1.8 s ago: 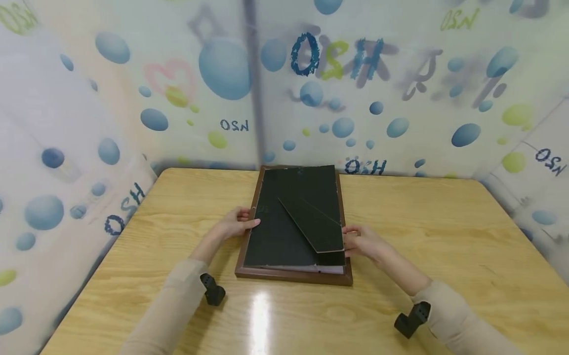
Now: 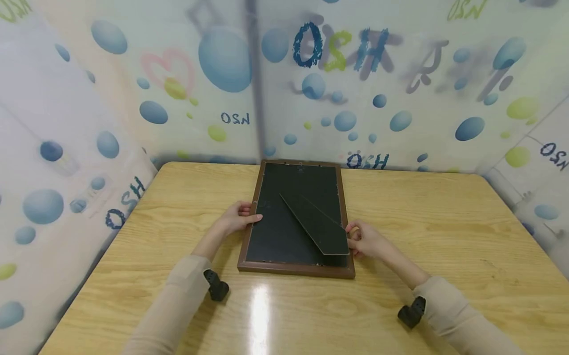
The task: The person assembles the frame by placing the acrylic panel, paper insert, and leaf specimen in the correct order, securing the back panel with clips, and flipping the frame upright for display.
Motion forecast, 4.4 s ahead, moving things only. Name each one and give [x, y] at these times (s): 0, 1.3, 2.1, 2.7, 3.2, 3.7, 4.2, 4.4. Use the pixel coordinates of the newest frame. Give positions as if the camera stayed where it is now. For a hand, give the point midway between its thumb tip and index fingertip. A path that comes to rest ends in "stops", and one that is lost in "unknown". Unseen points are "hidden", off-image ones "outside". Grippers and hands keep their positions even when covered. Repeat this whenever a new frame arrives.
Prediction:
black back panel with stand: [299, 212] [321, 215] stops
left hand: [251, 210] [260, 215] [272, 213] [270, 212] [269, 216] [269, 212] stops
right hand: [340, 238] [348, 238] [361, 232] [360, 222] stops

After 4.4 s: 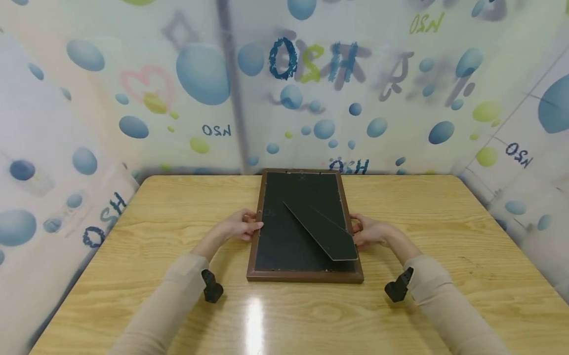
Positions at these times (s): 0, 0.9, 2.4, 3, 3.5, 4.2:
left hand: [254, 219] [258, 199] [259, 186] [261, 187] [257, 222] [260, 241]

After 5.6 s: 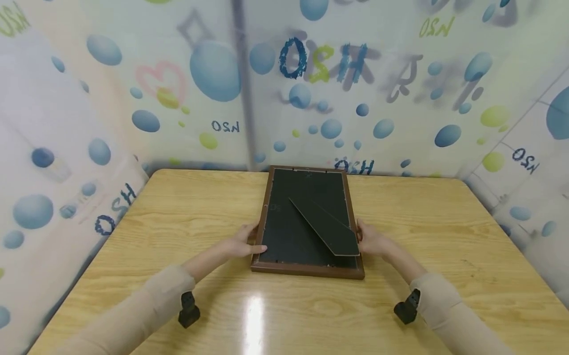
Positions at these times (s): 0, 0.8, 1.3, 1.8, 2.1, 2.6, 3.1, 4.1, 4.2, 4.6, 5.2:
right hand: [345, 232] [339, 241] [338, 241] [350, 214] [339, 194] [323, 183] [322, 182] [321, 182] [321, 182] [314, 178] [289, 180]

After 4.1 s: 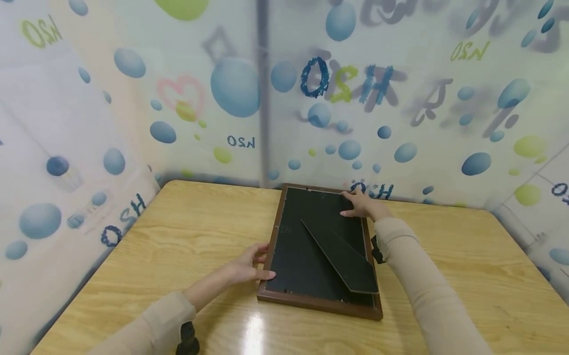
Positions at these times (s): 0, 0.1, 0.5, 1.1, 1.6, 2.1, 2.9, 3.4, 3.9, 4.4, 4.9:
brown wooden picture frame: [320, 247] [320, 247] [320, 247] [320, 247] [320, 247] [320, 247] [320, 247] [320, 247] [325, 248] [325, 242] [327, 224]
black back panel with stand: [320, 244] [320, 244] [320, 244] [320, 244] [320, 244] [320, 244] [320, 244] [320, 244] [324, 245] [325, 239] [326, 222]
left hand: [267, 260] [267, 259] [269, 260] [268, 262] [268, 260] [268, 260] [269, 253] [274, 233] [273, 231] [270, 227] [268, 214]
right hand: [337, 202] [337, 203] [330, 197] [302, 199] [302, 200] [318, 192] [367, 229] [363, 236] [361, 236] [365, 231] [370, 216]

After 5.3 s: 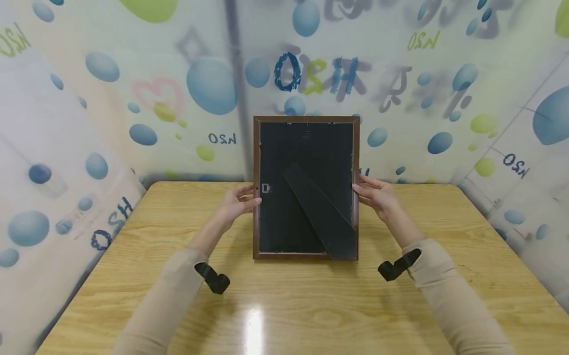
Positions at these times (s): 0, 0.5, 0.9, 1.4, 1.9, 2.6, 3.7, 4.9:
brown wooden picture frame: [306, 187] [309, 170] [311, 162] [312, 162] [312, 160] [314, 173] [317, 178] [316, 178]
black back panel with stand: [306, 187] [309, 170] [311, 163] [312, 164] [312, 162] [313, 176] [316, 181] [315, 181]
left hand: [253, 192] [254, 177] [255, 171] [257, 168] [257, 168] [257, 178] [260, 186] [258, 187]
right hand: [352, 181] [358, 166] [356, 159] [355, 161] [339, 193] [331, 218] [337, 226] [357, 173]

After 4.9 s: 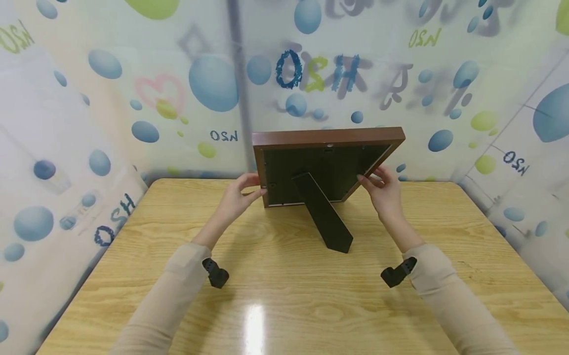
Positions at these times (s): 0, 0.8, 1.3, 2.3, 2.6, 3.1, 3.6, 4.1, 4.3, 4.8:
brown wooden picture frame: [317, 175] [318, 175] [317, 175] [332, 164] [334, 165] [331, 179] [321, 193] [313, 196] [310, 195] [307, 185]
left hand: [259, 184] [258, 192] [265, 212] [317, 225] [330, 226] [308, 211] [258, 186] [252, 202] [249, 205] [248, 204]
right hand: [358, 170] [348, 164] [341, 157] [349, 193] [338, 202] [352, 197] [365, 192] [359, 185] [357, 180] [355, 167]

